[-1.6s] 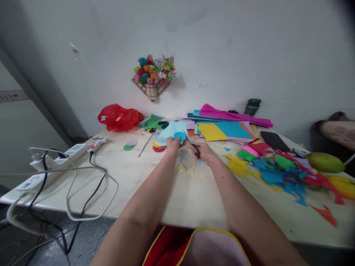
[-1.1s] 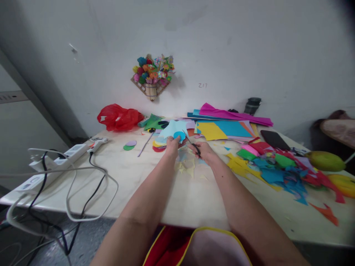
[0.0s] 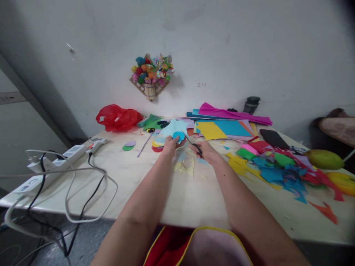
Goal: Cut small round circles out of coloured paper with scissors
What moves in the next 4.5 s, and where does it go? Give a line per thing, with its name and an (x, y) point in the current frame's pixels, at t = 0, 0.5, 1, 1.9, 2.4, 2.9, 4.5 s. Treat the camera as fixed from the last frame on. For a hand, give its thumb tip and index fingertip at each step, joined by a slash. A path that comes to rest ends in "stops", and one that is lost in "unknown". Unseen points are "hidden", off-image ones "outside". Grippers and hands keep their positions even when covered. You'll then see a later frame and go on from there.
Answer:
left hand: (183, 136)/(181, 136) (185, 136)/(183, 137) (185, 136)/(181, 137) (183, 137)/(177, 138) (183, 137)/(176, 139) stops

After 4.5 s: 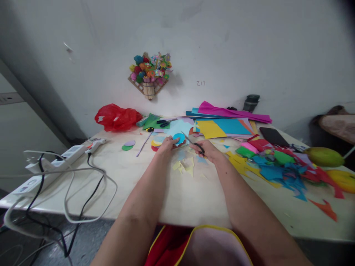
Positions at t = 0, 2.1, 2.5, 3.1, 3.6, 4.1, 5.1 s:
pale blue paper sheet: (181, 128) (184, 129) (184, 129) (185, 129) (186, 130) (185, 130) (188, 134)
right hand: (187, 146)/(194, 148) (189, 147)/(197, 149) (189, 147)/(198, 149) (190, 147)/(198, 150) (191, 148)/(198, 150) (190, 148)/(198, 150) (194, 150)/(200, 152)

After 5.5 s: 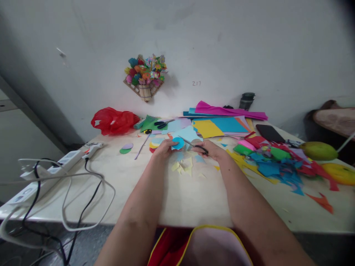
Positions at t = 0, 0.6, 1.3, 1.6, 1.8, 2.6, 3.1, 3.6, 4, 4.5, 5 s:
right hand: (190, 150)/(197, 151) (183, 148)/(195, 148) (185, 148)/(192, 150) (185, 147)/(192, 150) (185, 147)/(192, 149) (184, 148)/(195, 148) (185, 147)/(193, 149) (185, 147)/(191, 149) (183, 145)/(196, 147) (183, 145)/(193, 147) (184, 149)/(193, 149)

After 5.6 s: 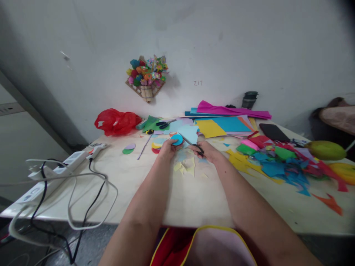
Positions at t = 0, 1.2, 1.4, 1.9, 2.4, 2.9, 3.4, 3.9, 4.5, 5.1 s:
black-handled scissors: (194, 146) (193, 147) (194, 147) (195, 148) (204, 146) (200, 142) (196, 140) (197, 137) (195, 145) (196, 147)
bright blue paper circle: (177, 139) (176, 138) (176, 139) (175, 139) (170, 138) (184, 142) (186, 142) (188, 139) (177, 138) (175, 138)
pale blue paper sheet: (189, 134) (190, 137) (189, 136) (189, 136) (178, 133) (186, 139) (187, 142) (188, 139) (183, 142) (182, 141)
left hand: (178, 140)/(176, 135) (178, 139)/(176, 134) (177, 139)/(175, 134) (176, 139)/(173, 135) (173, 137)/(168, 136) (186, 143)/(184, 140) (189, 144)/(186, 141) (192, 139)/(188, 141) (180, 136)/(174, 139) (179, 135)/(173, 138)
right hand: (186, 148)/(195, 150) (186, 144)/(192, 147) (188, 144)/(193, 148) (187, 146)/(191, 142) (199, 146)/(199, 150) (189, 144)/(195, 140) (187, 141)/(193, 138) (189, 139)/(194, 136) (188, 142)/(192, 147) (190, 142)/(193, 150)

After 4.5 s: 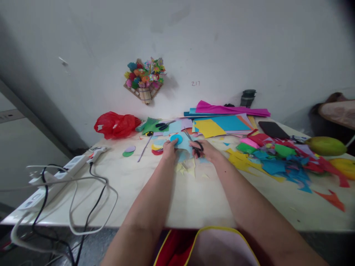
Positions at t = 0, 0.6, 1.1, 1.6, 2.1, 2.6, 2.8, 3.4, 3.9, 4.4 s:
pale blue paper sheet: (183, 143) (181, 142) (182, 141) (183, 141) (186, 140) (192, 136) (192, 133) stops

